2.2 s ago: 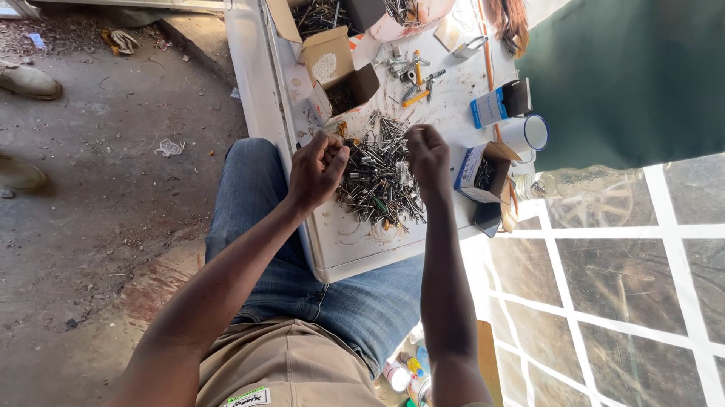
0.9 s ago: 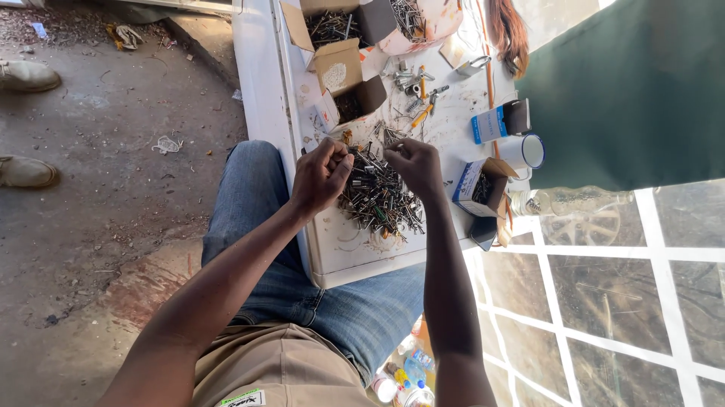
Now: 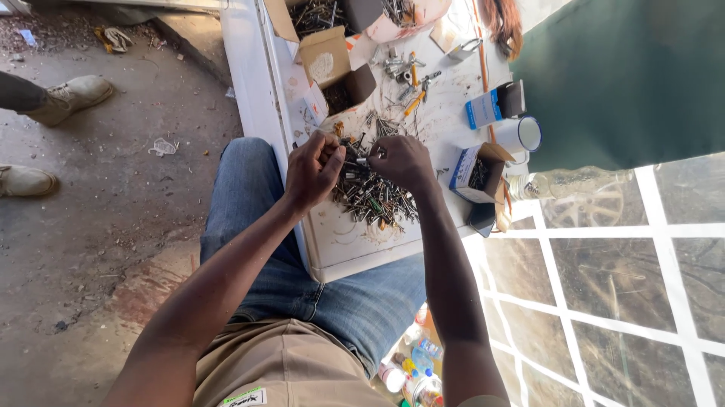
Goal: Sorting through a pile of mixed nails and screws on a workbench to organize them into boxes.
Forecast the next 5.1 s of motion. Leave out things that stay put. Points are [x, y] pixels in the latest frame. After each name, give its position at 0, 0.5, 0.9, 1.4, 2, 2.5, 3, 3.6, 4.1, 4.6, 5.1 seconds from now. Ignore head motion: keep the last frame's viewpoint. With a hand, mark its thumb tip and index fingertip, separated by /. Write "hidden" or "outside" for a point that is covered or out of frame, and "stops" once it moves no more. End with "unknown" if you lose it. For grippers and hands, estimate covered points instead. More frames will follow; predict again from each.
handful of thin silver nails: [378, 155] [410, 151] [426, 153] [430, 164] [407, 155] [424, 166] [385, 152] [374, 159] [369, 148] [362, 146] [408, 158]
right hand: [366, 158]/[369, 156] [383, 148]/[386, 145] [407, 146]/[410, 151] [434, 150]/[429, 151] [390, 162]/[394, 162] [433, 148]/[422, 157] [365, 156]/[373, 155] [358, 169]/[360, 167] [353, 157]/[357, 148] [357, 153]/[358, 148] [401, 143]/[400, 143]

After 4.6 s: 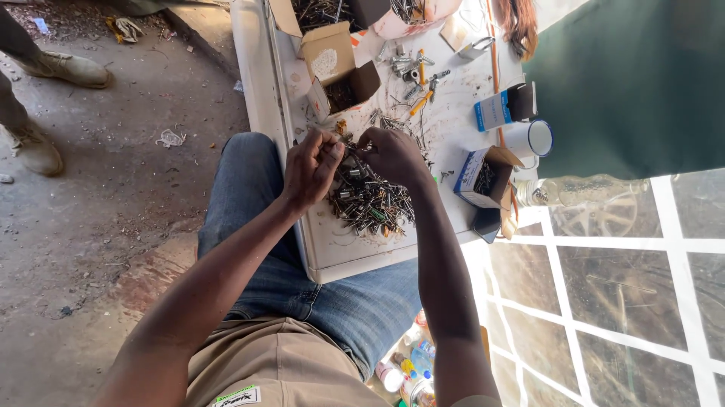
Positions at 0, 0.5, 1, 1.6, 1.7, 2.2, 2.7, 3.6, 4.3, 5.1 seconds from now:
handful of thin silver nails: [365, 147] [412, 160] [378, 150] [355, 175] [354, 175] [426, 196] [405, 192] [394, 178] [414, 174] [383, 174]
right hand: [360, 153]/[361, 148] [405, 145]/[404, 145] [361, 157]/[366, 157] [342, 181]/[345, 172] [343, 178]/[343, 170] [427, 174]/[425, 181] [383, 187]/[390, 183] [377, 183]/[381, 178] [396, 170]/[405, 165] [372, 178]/[374, 173]

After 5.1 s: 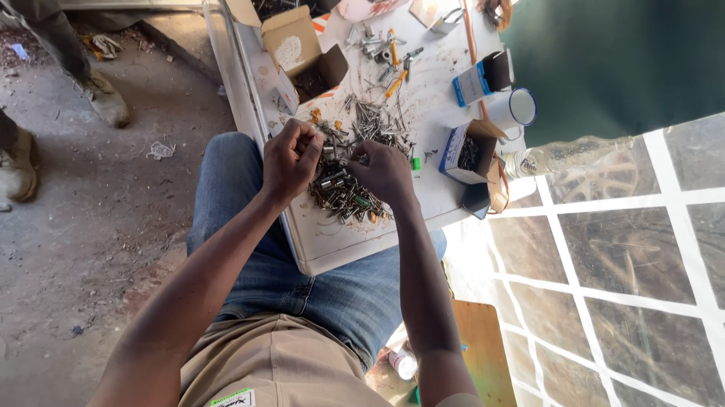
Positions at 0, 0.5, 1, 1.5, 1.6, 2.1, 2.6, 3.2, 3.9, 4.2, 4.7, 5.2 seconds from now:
handful of thin silver nails: [361, 159] [382, 159] [416, 164] [387, 105] [384, 108] [382, 111] [405, 112] [398, 118] [384, 118] [400, 125] [363, 111] [381, 112]
right hand: [350, 164]/[352, 159] [363, 161]/[367, 157] [429, 152]/[414, 149] [376, 112]/[381, 106] [375, 116]/[378, 114] [368, 121]/[371, 118] [393, 109]/[395, 110] [382, 121]/[383, 122] [364, 128]/[370, 126] [399, 109]/[393, 110] [349, 122]/[356, 120] [365, 118]/[367, 117]

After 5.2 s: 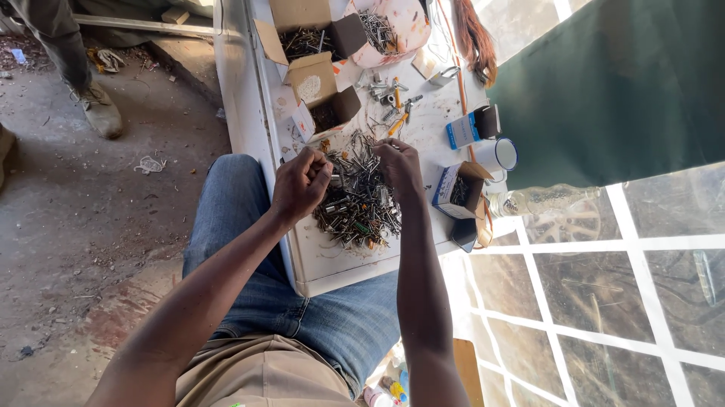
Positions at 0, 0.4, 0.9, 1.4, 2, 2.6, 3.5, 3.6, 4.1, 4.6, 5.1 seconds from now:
handful of dark nails and screws: [314, 171] [316, 170] [314, 170] [315, 170] [320, 173] [345, 164] [375, 153] [379, 152] hidden hidden hidden
handful of thin silver nails: [389, 146] [401, 157] [394, 96] [405, 39] hidden hidden hidden hidden hidden hidden hidden
left hand: [328, 165]/[325, 168] [330, 164]/[328, 170] [329, 163]/[325, 167] [328, 165]/[324, 170] [337, 167]/[333, 170] [373, 172]/[372, 169] [384, 163]/[385, 161] [391, 157]/[390, 155] [390, 173]/[388, 172] [395, 155]/[387, 157] [383, 160]/[381, 161]
right hand: [374, 149]/[375, 149] [411, 142]/[397, 143] [399, 67]/[391, 76] [409, 10]/[427, 22] [438, 222]/[433, 211] [434, 221]/[429, 217] [430, 222]/[429, 222] stops

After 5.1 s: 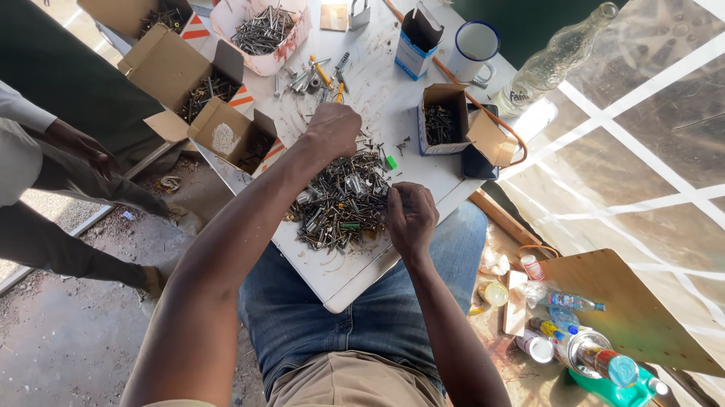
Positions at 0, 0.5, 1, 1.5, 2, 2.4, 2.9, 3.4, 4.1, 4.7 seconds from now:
handful of dark nails and screws: hidden [324, 130] [282, 216] [278, 242] [290, 236] [275, 241] [276, 242] [277, 243] [277, 237] [273, 246]
left hand: [346, 141]/[342, 144] [323, 126]/[327, 126] [275, 181]/[275, 206] [272, 215]/[279, 227] [277, 213]/[296, 217] [258, 215]/[278, 235] [267, 219]/[276, 235] [278, 230]/[278, 226] [257, 212]/[286, 217] [252, 215]/[269, 240]
right hand: [395, 189]/[394, 190] [397, 188]/[395, 190] [380, 202]/[382, 198] [382, 197]/[383, 195] [301, 221]/[301, 218] [319, 205]/[325, 196] [316, 203]/[322, 192] [323, 199]/[326, 199] [304, 202]/[302, 200] [327, 241]/[335, 223]

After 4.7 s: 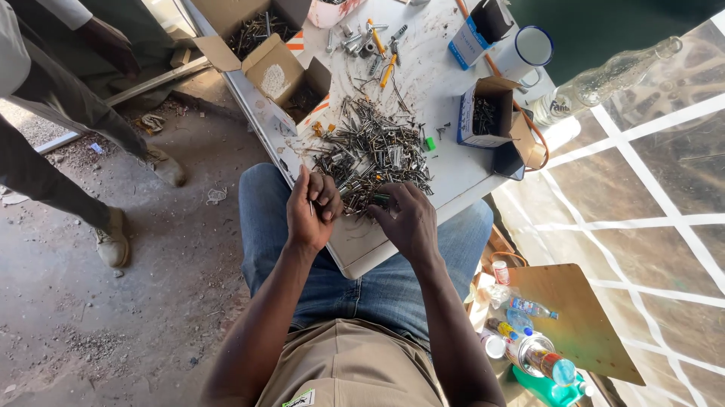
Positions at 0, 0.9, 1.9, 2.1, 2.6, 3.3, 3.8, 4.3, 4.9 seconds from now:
left hand: [301, 167]/[313, 196] [307, 171]/[324, 181] [307, 171]/[322, 189] [308, 170]/[323, 187] [308, 171]/[322, 189] [309, 171]/[324, 188] [314, 172]/[328, 182] [317, 170]/[328, 189] [317, 169]/[328, 189]
right hand: [369, 207]/[381, 191] [386, 165]/[391, 157] [368, 159]/[366, 154] [383, 150]/[374, 149] [377, 156]/[376, 152] [386, 151]/[387, 150] [325, 191]/[329, 190] [414, 180]/[426, 171] [364, 172]/[363, 148]

